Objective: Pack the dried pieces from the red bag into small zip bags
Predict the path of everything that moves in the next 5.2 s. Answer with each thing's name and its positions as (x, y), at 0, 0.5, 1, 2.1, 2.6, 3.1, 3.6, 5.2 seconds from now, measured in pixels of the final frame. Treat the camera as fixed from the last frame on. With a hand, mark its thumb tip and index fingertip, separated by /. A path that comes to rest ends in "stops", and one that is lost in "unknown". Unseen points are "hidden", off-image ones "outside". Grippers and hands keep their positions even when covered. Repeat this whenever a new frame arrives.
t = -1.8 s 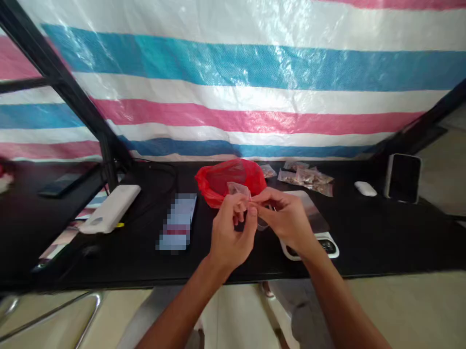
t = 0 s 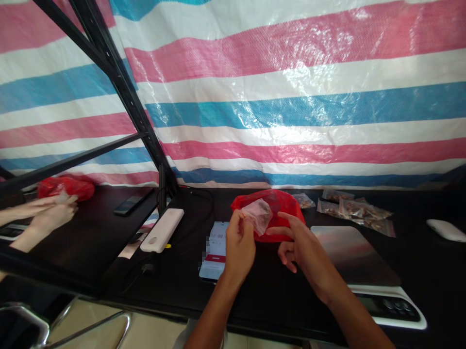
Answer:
small clear zip bag: (257, 214) (270, 202) (267, 209) (273, 210) (273, 210) (274, 212) (274, 211) hidden
left hand: (247, 216)/(251, 226) (246, 213)/(246, 206) (269, 222)/(258, 204) (267, 217)/(269, 208) (266, 218)/(266, 206) (265, 219)/(267, 205) (262, 219)/(266, 206) (258, 225)/(261, 216)
right hand: (285, 213)/(276, 213) (277, 200)/(283, 197) (273, 210)/(269, 205) (283, 209)/(281, 204) (283, 210)/(279, 206) (284, 212)/(279, 207) (286, 211)/(281, 209) unknown

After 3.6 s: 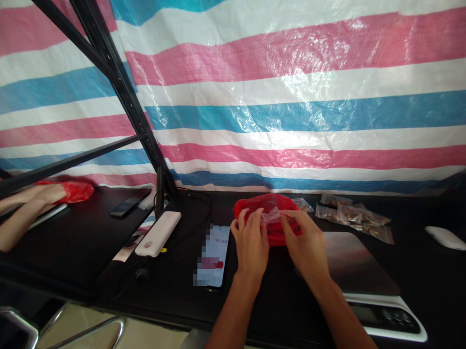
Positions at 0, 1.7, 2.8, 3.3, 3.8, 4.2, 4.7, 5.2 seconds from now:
small clear zip bag: (272, 216) hidden (423, 261) stops
small clear zip bag: (353, 214) (353, 214) (282, 231) (278, 228) (271, 225) (271, 227) (277, 227) (274, 217)
left hand: (260, 224)/(264, 210) (256, 230)/(258, 221) (277, 224)/(276, 236) (284, 228)/(280, 234) (276, 229)/(281, 230) (273, 232)/(273, 242) (271, 230)/(275, 240) (264, 216)/(263, 228)

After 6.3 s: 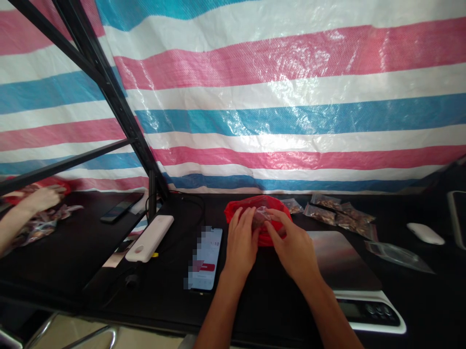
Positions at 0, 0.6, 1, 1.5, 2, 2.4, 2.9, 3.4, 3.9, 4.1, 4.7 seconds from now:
small clear zip bag: (262, 215) (260, 215) (263, 216) (316, 203) (372, 235) (402, 253) (407, 257) stops
small clear zip bag: (358, 226) (358, 226) (358, 226) (358, 226) (358, 226) (358, 226) (358, 226) (358, 226) (352, 224) (360, 218) (277, 223)
left hand: (254, 227)/(256, 207) (255, 223)/(257, 206) (255, 222)/(259, 207) (262, 222)/(260, 202) (253, 219)/(252, 204) (249, 219)/(251, 206) (246, 219)/(252, 209) (242, 221)/(250, 212) (241, 222)/(250, 214) (241, 222)/(250, 214) (274, 233)/(279, 239)
right hand: (268, 222)/(263, 212) (269, 220)/(264, 218) (267, 223)/(269, 216) (322, 212)/(322, 206) unknown

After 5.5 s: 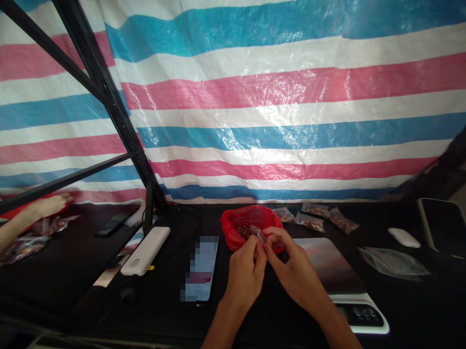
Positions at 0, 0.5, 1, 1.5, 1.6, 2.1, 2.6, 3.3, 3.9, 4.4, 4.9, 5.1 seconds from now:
small clear zip bag: (258, 236) (248, 241) (257, 229) (254, 214) (250, 213) (252, 216) (249, 218) (251, 216) (298, 225) (333, 232) (336, 239) (346, 243)
left hand: (260, 244)/(264, 255) (248, 239)/(245, 255) (240, 224)/(242, 237) (258, 229)/(249, 204) (254, 227)/(248, 205) (256, 230)/(250, 206) (255, 230)/(251, 208) (253, 226)/(253, 210) (240, 227)/(243, 217) (239, 234)/(247, 223) (237, 233)/(245, 224) (240, 235)/(250, 230)
right hand: (266, 244)/(264, 233) (275, 232)/(274, 233) (270, 223)/(274, 220) (257, 216)/(256, 210) (253, 216)/(251, 211) (259, 210)/(253, 209) (257, 217)/(250, 211) (263, 216)/(256, 214) unknown

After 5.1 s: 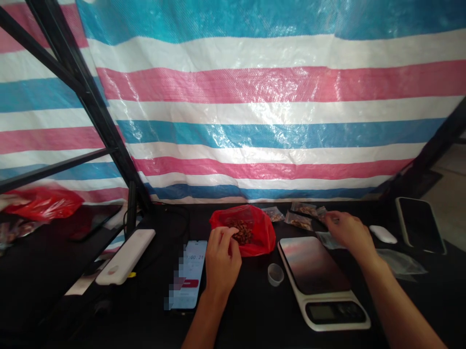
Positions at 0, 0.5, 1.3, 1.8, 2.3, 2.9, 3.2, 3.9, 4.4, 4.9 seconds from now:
small clear zip bag: (325, 215) (335, 204) (247, 254) (240, 241) (239, 238) (236, 238) (236, 237) (244, 219) stops
left hand: (229, 236)/(240, 230) (237, 241)/(248, 238) (250, 242)/(250, 247) (250, 245)/(253, 246) (247, 244)/(249, 252) (230, 234)/(234, 246) (224, 226)/(228, 235) (245, 233)/(243, 206) (243, 229)/(242, 208) (240, 227)/(242, 210)
right hand: (326, 218)/(324, 217) (327, 201)/(331, 197) (271, 249)/(256, 236) (254, 249)/(252, 240) (253, 247)/(251, 249) (261, 238)/(259, 229) (256, 235)/(255, 222) (250, 221)/(251, 206) (250, 222)/(246, 210) (253, 219)/(249, 218)

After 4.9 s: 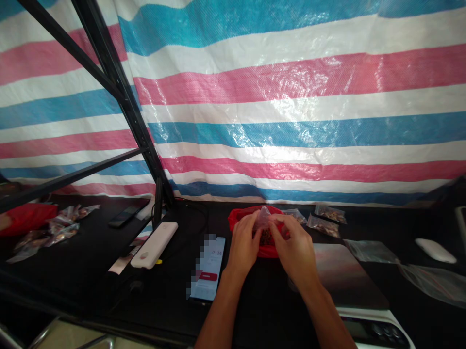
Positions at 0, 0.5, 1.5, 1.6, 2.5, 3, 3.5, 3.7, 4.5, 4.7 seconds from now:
small clear zip bag: (264, 218) (267, 218) (374, 229) (370, 229) (380, 229) stops
small clear zip bag: (323, 227) (323, 227) (323, 227) (323, 227) (270, 228) (252, 224) (263, 229) (266, 233) (271, 223) (274, 224)
left hand: (259, 228)/(261, 210) (260, 228)/(258, 209) (254, 225)/(252, 211) (253, 224)/(252, 211) (264, 229)/(263, 234) (259, 232)/(252, 237) (261, 231)/(264, 242) (264, 237)/(269, 246) (248, 216)/(250, 216) (271, 242)/(267, 213)
right hand: (273, 221)/(268, 219) (281, 221)/(276, 216) (380, 242)/(371, 236) (374, 233)/(366, 226) (288, 229)/(279, 223) (259, 237)/(255, 234) (263, 235)/(266, 245) (273, 233)/(277, 243) (285, 216)/(289, 212) (280, 221)/(283, 213)

